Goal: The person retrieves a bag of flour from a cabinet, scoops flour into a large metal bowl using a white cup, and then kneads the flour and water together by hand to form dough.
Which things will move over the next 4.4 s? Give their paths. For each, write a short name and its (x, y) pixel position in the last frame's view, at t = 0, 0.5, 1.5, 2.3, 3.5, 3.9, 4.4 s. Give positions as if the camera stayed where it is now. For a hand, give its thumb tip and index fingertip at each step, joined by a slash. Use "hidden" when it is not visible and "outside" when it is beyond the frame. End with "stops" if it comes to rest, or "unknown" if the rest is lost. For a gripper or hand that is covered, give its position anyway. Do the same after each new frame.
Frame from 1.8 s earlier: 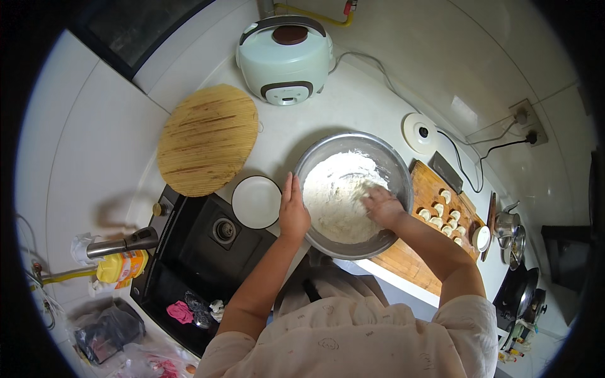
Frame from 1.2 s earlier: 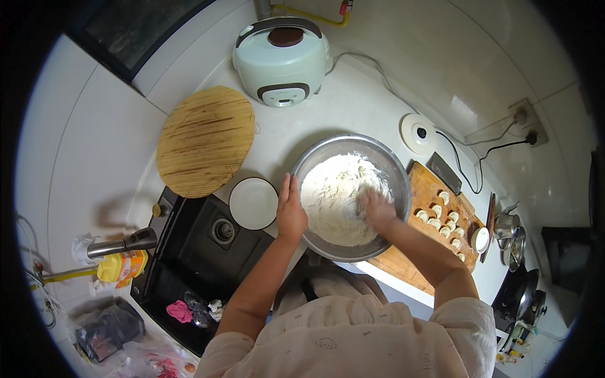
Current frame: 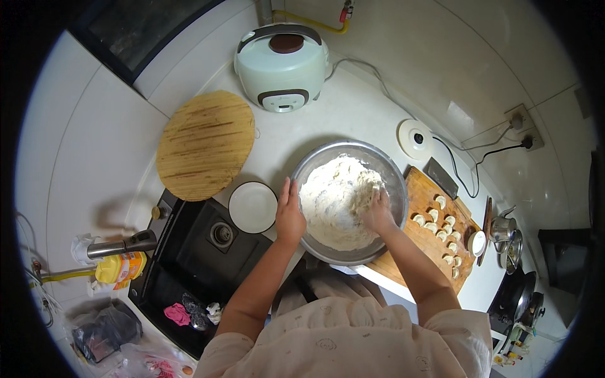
left hand: (295, 205)/(295, 182) (295, 206)/(296, 183) (297, 204)/(298, 182) (298, 204)/(300, 183) (296, 207)/(300, 184) (267, 214)/(256, 194) (253, 224)/(251, 215)
right hand: (361, 208)/(374, 189) (347, 228)/(335, 216) (331, 232)/(330, 214) (332, 234)/(334, 217) (330, 223)/(324, 211) (348, 216)/(340, 199) (361, 200)/(358, 190)

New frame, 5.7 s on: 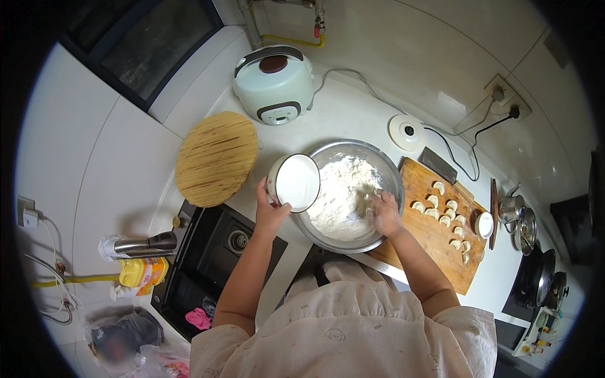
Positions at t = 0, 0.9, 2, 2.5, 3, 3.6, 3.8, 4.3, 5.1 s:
small white bowl with dark rim: (295, 183) (262, 205) stops
left hand: (288, 204)/(267, 177) (260, 225)/(257, 215) (304, 212)/(295, 201) stops
right hand: (373, 212)/(370, 196) (339, 176)/(346, 164) (354, 237)/(350, 225) (361, 204)/(355, 192) (341, 193)/(335, 182) (343, 193)/(334, 186) (359, 224)/(351, 215) (359, 204)/(352, 195) (348, 232)/(341, 224)

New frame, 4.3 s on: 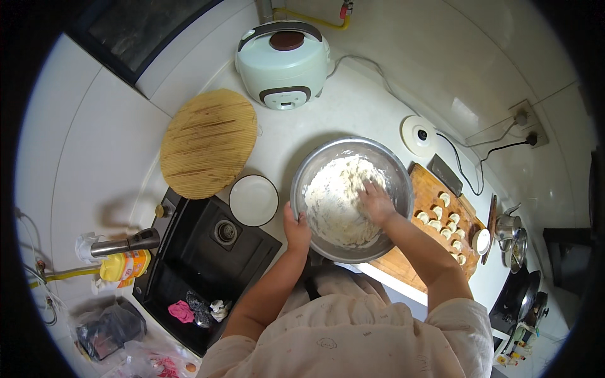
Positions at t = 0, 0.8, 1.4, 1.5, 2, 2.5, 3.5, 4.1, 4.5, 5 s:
right hand: (362, 207)/(355, 196) (348, 236)/(341, 226) (352, 243)/(344, 231) (341, 236)/(329, 225) (352, 239)/(344, 229) (360, 227)/(353, 214) (342, 195)/(335, 184) (321, 221)/(313, 209) (361, 196)/(359, 181) (364, 201)/(356, 187)

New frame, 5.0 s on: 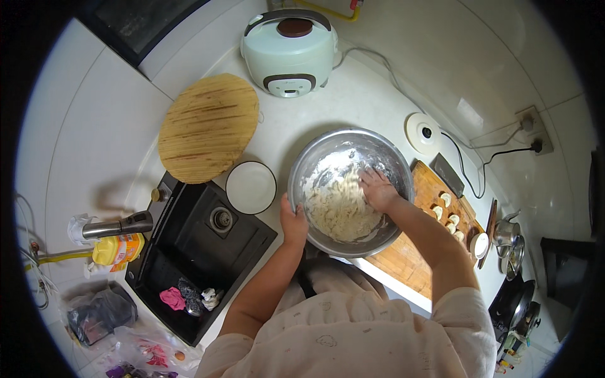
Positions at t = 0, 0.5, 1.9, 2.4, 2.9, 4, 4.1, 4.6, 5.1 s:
shaggy flour dough: (341, 206) (335, 213) (339, 197) (337, 193) (339, 193) (337, 199) stops
right hand: (364, 195)/(357, 181) (352, 237)/(337, 227) (350, 221)/(352, 206) (346, 208)/(352, 193) (348, 199)/(353, 189) (352, 225)/(355, 213) (337, 235)/(342, 225) (346, 213)/(352, 204) (363, 199)/(371, 185)

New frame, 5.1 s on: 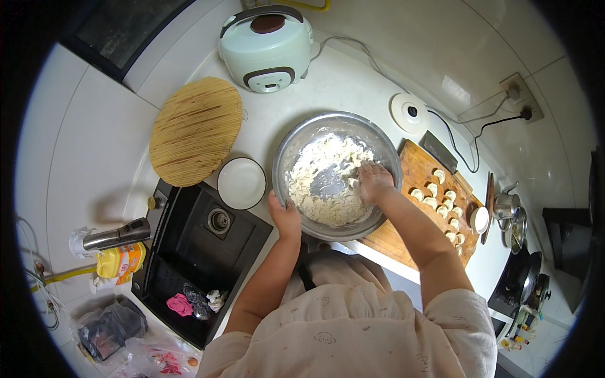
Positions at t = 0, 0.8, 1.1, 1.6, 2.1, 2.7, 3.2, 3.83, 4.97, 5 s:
shaggy flour dough: (326, 186) (326, 185) (324, 186) (325, 189) (327, 173) (328, 192) (325, 192) (320, 191) (326, 196) (326, 196)
right hand: (353, 184)/(360, 169) (361, 192)/(369, 172) (343, 220)/(353, 203) (336, 226)/(329, 207) (345, 151)/(350, 139) (350, 206)/(338, 195) (328, 197)/(331, 176) (315, 187)/(307, 178) (353, 213)/(338, 202) (352, 213)/(337, 202)

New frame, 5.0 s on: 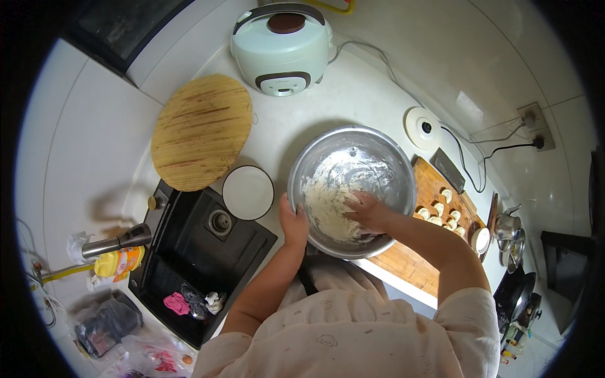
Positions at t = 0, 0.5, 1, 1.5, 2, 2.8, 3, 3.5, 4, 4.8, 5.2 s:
shaggy flour dough: (334, 208) (333, 202) (344, 195) (339, 194) (327, 200) (344, 193) (334, 197) (339, 202) (334, 195) (344, 190) (348, 190)
left hand: (299, 205)/(290, 193) (299, 206)/(292, 192) (298, 204)/(290, 189) (299, 203)/(290, 188) (300, 206)/(294, 192) (299, 203)/(293, 189) (298, 204)/(291, 189) (299, 203)/(291, 190) (300, 208)/(292, 195) (302, 196)/(291, 179) (301, 214)/(287, 196)
right hand: (358, 226)/(345, 215) (343, 191)/(335, 174) (378, 175)/(374, 165) (353, 171)/(356, 159) (323, 212)/(315, 200) (367, 169)/(367, 156) (340, 181)/(343, 160) (343, 230)/(336, 212) (334, 196)/(330, 183) (366, 196)/(356, 185) (335, 224)/(333, 223)

